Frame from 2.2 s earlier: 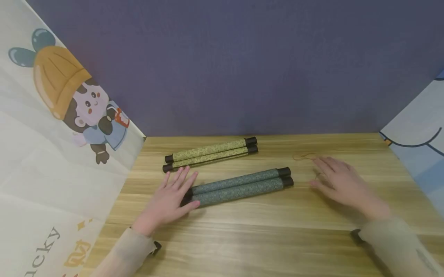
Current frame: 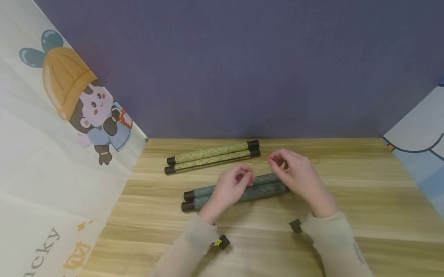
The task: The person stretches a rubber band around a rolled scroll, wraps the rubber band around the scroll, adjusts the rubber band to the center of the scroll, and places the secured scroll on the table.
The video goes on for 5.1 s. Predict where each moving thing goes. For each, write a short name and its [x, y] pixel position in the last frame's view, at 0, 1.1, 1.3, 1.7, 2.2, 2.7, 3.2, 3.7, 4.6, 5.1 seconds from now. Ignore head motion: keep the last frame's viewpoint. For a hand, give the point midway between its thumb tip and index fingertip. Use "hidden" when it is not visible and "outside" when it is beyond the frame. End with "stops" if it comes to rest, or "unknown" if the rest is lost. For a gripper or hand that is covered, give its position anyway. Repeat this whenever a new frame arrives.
yellow rubber band: hidden [267, 171] [267, 178] [263, 174] [261, 179] [263, 178] [269, 176] [276, 173] [282, 174] [283, 174]
left hand: [256, 175] [259, 181] [266, 192] [262, 187] [262, 184] [261, 180] [257, 179] [248, 172] [221, 189] [221, 196]
right hand: [273, 162] [261, 166] [267, 172] [259, 173] [254, 178] [256, 177] [263, 172] [272, 170] [278, 170] [278, 170]

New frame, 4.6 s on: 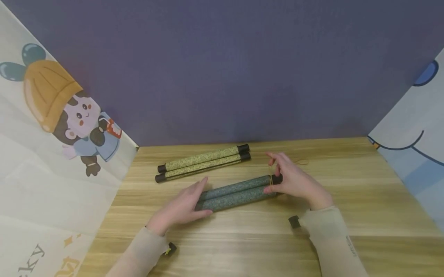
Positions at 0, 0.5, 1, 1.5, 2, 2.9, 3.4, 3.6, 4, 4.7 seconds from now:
blue-green rolled scroll: [229, 195] [228, 196] [229, 196] [228, 195] [227, 194] [220, 175] [218, 169] [218, 171] [218, 175] [220, 175]
yellow rubber band: [271, 176] [272, 176] [273, 176] [275, 175] [275, 174] [287, 168] [281, 169] [278, 169] stops
left hand: [211, 194] [212, 201] [214, 200] [214, 198] [215, 199] [204, 181] [201, 176] [201, 177] [201, 180] [203, 180]
right hand: [268, 172] [267, 172] [269, 172] [271, 170] [272, 170] [285, 162] [279, 166] [277, 167] [274, 168] [273, 168]

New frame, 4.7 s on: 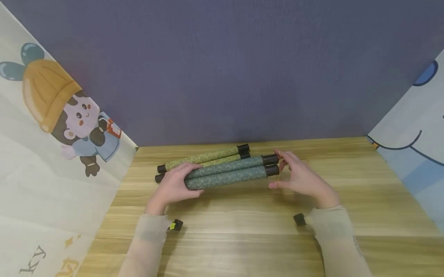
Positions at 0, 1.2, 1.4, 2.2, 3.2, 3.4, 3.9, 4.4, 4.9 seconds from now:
blue-green rolled scroll: [221, 175] [230, 187] [227, 186] [219, 195] [224, 197] [225, 200] [226, 209] [224, 206] [221, 188]
yellow rubber band: [279, 172] [279, 184] [278, 182] [270, 195] [274, 198] [274, 205] [279, 218] [277, 211] [267, 185]
left hand: [204, 180] [212, 190] [210, 188] [204, 196] [211, 199] [210, 200] [210, 206] [206, 204] [204, 194]
right hand: [275, 168] [273, 178] [274, 177] [268, 187] [270, 188] [272, 187] [276, 188] [275, 181] [279, 170]

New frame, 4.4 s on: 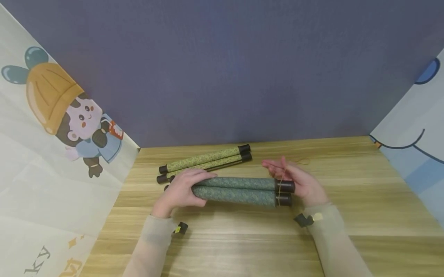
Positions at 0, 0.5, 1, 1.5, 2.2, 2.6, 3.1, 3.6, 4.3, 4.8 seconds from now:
blue-green rolled scroll: [230, 190] [225, 175] [218, 174] [220, 172] [221, 173] [218, 180] [215, 181] [216, 182] [215, 178] [215, 177]
yellow rubber band: [280, 188] [268, 165] [262, 160] [265, 159] [266, 164] [263, 175] [261, 178] [262, 177] [262, 173] [263, 173]
left hand: [212, 190] [209, 181] [204, 181] [205, 178] [206, 178] [201, 184] [199, 186] [200, 185] [201, 181] [202, 181]
right hand: [276, 160] [278, 149] [267, 161] [264, 161] [263, 166] [263, 182] [261, 185] [263, 179] [266, 173] [265, 174]

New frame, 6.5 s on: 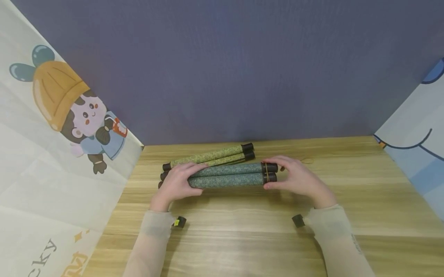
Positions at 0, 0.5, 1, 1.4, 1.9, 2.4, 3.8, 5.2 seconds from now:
blue-green rolled scroll: [220, 176] [221, 177] [222, 179] [222, 178] [224, 180] [224, 179] [233, 185] [229, 177]
yellow rubber band: [267, 172] [269, 174] [272, 177] [272, 177] [274, 180] [274, 180] [284, 190] [276, 173]
left hand: [207, 179] [210, 181] [211, 182] [211, 181] [214, 182] [213, 182] [222, 186] [218, 180]
right hand: [267, 174] [272, 171] [278, 171] [277, 171] [275, 174] [276, 172] [273, 175] [276, 164]

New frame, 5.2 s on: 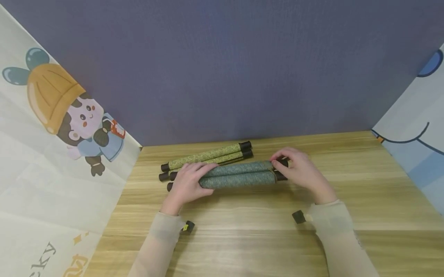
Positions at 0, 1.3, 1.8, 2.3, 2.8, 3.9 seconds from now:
blue-green rolled scroll: [228, 175] [224, 170] [220, 167] [220, 166] [220, 167] [223, 176]
yellow rubber band: [274, 171] [266, 161] [258, 155] [258, 154] [255, 156] [260, 170]
left hand: [217, 179] [215, 175] [208, 172] [209, 172] [210, 173] [213, 179]
right hand: [274, 162] [271, 165] [265, 171] [262, 171] [259, 172] [266, 173]

